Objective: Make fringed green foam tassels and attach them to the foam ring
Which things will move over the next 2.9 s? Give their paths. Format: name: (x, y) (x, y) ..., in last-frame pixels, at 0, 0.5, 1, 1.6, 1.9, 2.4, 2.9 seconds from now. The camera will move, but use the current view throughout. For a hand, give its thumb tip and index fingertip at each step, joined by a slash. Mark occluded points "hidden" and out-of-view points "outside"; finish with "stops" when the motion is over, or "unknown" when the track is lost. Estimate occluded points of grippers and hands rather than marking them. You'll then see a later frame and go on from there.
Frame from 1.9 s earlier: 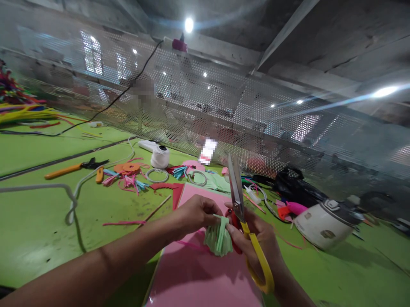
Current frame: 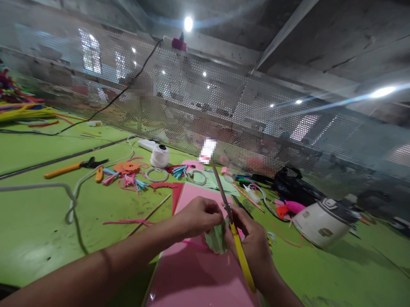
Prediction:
large scissors with yellow and red handles: (233, 225) (235, 222) (238, 217) (240, 219) (245, 219) (247, 219) (221, 234)
fringed light green foam strip: (216, 235) (220, 234) (218, 230) (224, 218) (226, 218) (227, 212) (215, 222)
left hand: (220, 220)/(222, 223) (215, 224)/(222, 225) (220, 218)/(220, 218) (228, 215)/(225, 214) (224, 215)/(220, 214) (220, 202)/(214, 203) (222, 226)/(211, 227)
right hand: (225, 228)/(220, 206) (225, 225)/(222, 204) (224, 220)/(223, 202) (226, 221)/(227, 203) (230, 218)/(231, 201) (233, 217)/(233, 204) (226, 233)/(216, 214)

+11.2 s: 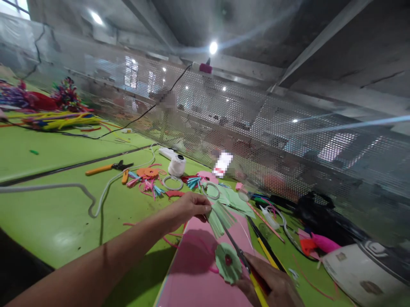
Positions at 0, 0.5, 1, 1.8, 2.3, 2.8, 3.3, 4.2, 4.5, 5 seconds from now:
large scissors with yellow and red handles: (248, 267) (260, 249) (259, 253) (272, 288) stops
fringed light green foam strip: (218, 218) (212, 210) (216, 227) (222, 239) (225, 249) (231, 250) (228, 253) (227, 258) (226, 257) (225, 250)
left hand: (215, 208)/(211, 214) (209, 202)/(206, 205) (217, 223)/(211, 216) (220, 215)/(219, 225) (228, 241)/(220, 236) (223, 221)/(227, 235) (226, 239)/(223, 240) (227, 240)/(224, 244) (227, 248)/(225, 245) (222, 246)/(226, 229)
right hand: (237, 279)/(234, 253) (258, 253)/(255, 251) (262, 257)/(259, 250) (229, 238)/(229, 248) (232, 245)/(228, 250) (235, 244)/(236, 251) (234, 246)/(233, 253) (233, 247)/(229, 255) (233, 249)/(229, 256) (235, 244)/(226, 246)

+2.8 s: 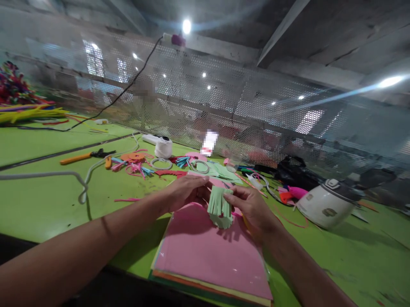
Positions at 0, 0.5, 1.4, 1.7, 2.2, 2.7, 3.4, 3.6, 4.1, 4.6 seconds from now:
fringed light green foam strip: (220, 200) (218, 203) (217, 208) (217, 207) (215, 202) (216, 201) (219, 196) (217, 199) (214, 199) (211, 202)
left hand: (210, 178)/(215, 190) (214, 192)/(213, 195) (216, 191)/(213, 198) (216, 198)/(214, 198) (212, 199)/(215, 187) (213, 196)/(211, 189) (217, 193)/(209, 189) (214, 192)/(208, 186) (214, 192)/(210, 188) (214, 195)/(211, 190)
right hand: (223, 195)/(225, 201) (222, 197)/(222, 204) (222, 198)/(219, 206) (222, 199)/(219, 206) (224, 196)/(216, 200) (225, 195)/(224, 200) (223, 199)/(222, 200) (223, 199)/(223, 200) (227, 194)/(223, 204) (224, 204)/(220, 211)

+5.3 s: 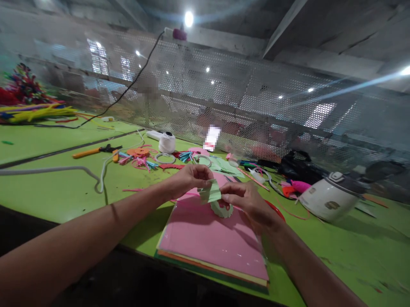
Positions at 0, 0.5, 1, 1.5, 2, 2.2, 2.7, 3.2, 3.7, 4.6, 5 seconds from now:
fringed light green foam strip: (211, 192) (209, 191) (212, 193) (214, 191) (216, 182) (217, 181) (219, 181) (219, 187) stops
left hand: (213, 185)/(212, 181) (214, 185)/(211, 181) (215, 181)/(216, 189) (222, 184)/(212, 193) (211, 170)/(207, 178) (212, 171)/(208, 178) (213, 173)/(213, 175) (215, 183)/(217, 185) (218, 182)/(214, 186) (218, 197)/(214, 195) (218, 202)/(219, 196)
right hand: (222, 198)/(216, 199) (221, 199)/(216, 201) (220, 191)/(219, 195) (219, 190)/(220, 193) (229, 180)/(230, 181) (230, 178)/(232, 180) (232, 177)/(233, 179) (224, 182)/(222, 182) (222, 186)/(220, 189) (221, 186)/(220, 191) (225, 182)/(226, 190)

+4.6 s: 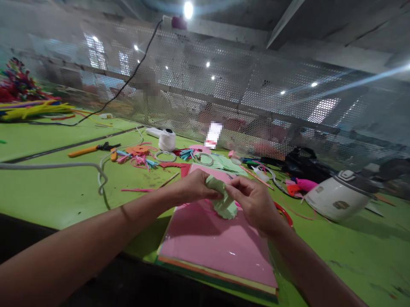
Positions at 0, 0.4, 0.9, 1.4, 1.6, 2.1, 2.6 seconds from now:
fringed light green foam strip: (218, 191) (222, 190) (220, 189) (226, 190) (221, 196) (222, 202) (222, 191)
left hand: (222, 198)/(218, 196) (223, 204)/(223, 198) (220, 203)/(218, 201) (225, 191)/(228, 181) (222, 187)/(225, 186) (222, 185)/(221, 182) (230, 177)/(226, 192)
right hand: (226, 186)/(225, 192) (230, 182)/(231, 191) (231, 184)/(232, 190) (230, 188)/(228, 189) (226, 193)/(224, 188) (228, 190)/(224, 175) (223, 193)/(219, 169)

